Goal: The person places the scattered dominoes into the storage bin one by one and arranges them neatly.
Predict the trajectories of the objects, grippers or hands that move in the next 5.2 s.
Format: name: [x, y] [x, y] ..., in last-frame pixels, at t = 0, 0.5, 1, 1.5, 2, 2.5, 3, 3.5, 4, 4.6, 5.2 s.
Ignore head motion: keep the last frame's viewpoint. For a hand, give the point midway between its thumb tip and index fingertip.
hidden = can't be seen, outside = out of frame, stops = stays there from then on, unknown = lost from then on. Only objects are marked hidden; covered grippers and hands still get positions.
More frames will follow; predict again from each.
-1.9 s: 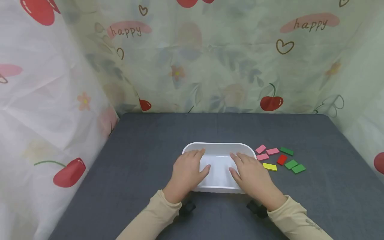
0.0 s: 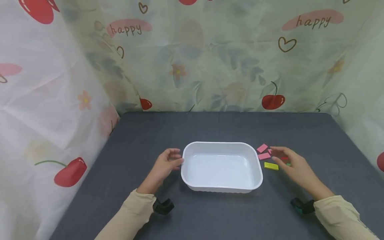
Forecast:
yellow domino: [271, 166] [271, 166] [271, 166] [271, 165] [271, 166] [271, 167] [271, 168] [271, 160] [247, 152] [227, 169] [224, 175]
right hand: [267, 152] [267, 160] [267, 162] [269, 164] [269, 166] [266, 166] [266, 167] [267, 160] [246, 153] [226, 169] [222, 174]

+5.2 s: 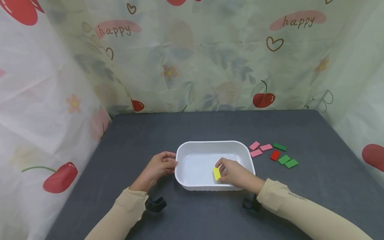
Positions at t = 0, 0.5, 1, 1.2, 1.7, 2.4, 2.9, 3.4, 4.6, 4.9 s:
yellow domino: [217, 174] [217, 173] [216, 172] [217, 172] [208, 171] [194, 171] [189, 171] [187, 170] stops
right hand: [216, 173] [216, 172] [217, 170] [219, 170] [211, 170] [198, 169] [192, 169] [190, 168] [207, 152] [243, 135]

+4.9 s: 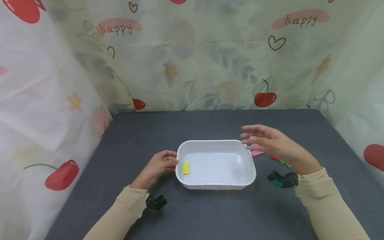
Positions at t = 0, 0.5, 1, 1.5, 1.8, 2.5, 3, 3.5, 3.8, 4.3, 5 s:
red domino: [275, 158] [275, 158] [275, 158] [275, 158] [275, 155] [275, 151] [253, 144] [220, 160] [215, 167] stops
right hand: [244, 135] [283, 127] [276, 141] [274, 150] [272, 153] [271, 151] [251, 144] [219, 159] [214, 165] stops

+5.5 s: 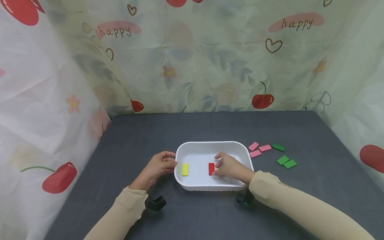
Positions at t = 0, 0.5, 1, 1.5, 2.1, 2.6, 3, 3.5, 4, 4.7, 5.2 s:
red domino: [211, 169] [210, 169] [201, 169] [195, 169] [191, 170] stops
right hand: [213, 165] [212, 170] [204, 170] [198, 170] [194, 169] [193, 170] [199, 165] [237, 136] [274, 127] [272, 145] [273, 145]

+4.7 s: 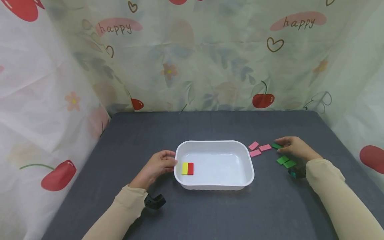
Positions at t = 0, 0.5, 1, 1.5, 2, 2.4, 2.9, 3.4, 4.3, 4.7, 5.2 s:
dark green domino: [277, 146] [277, 145] [278, 146] [278, 146] [278, 134] [265, 123] [236, 141] [218, 163] [214, 168] stops
right hand: [272, 145] [273, 145] [275, 145] [276, 146] [273, 135] [261, 123] [234, 141] [217, 161] [214, 167] stops

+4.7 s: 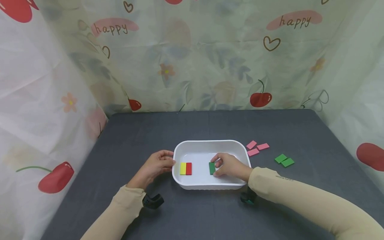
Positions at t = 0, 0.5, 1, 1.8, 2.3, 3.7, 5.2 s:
dark green domino: [212, 168] [212, 168] [209, 168] [197, 168] stops
right hand: [212, 167] [214, 166] [211, 167] [199, 167] [197, 167] [252, 123] [282, 160]

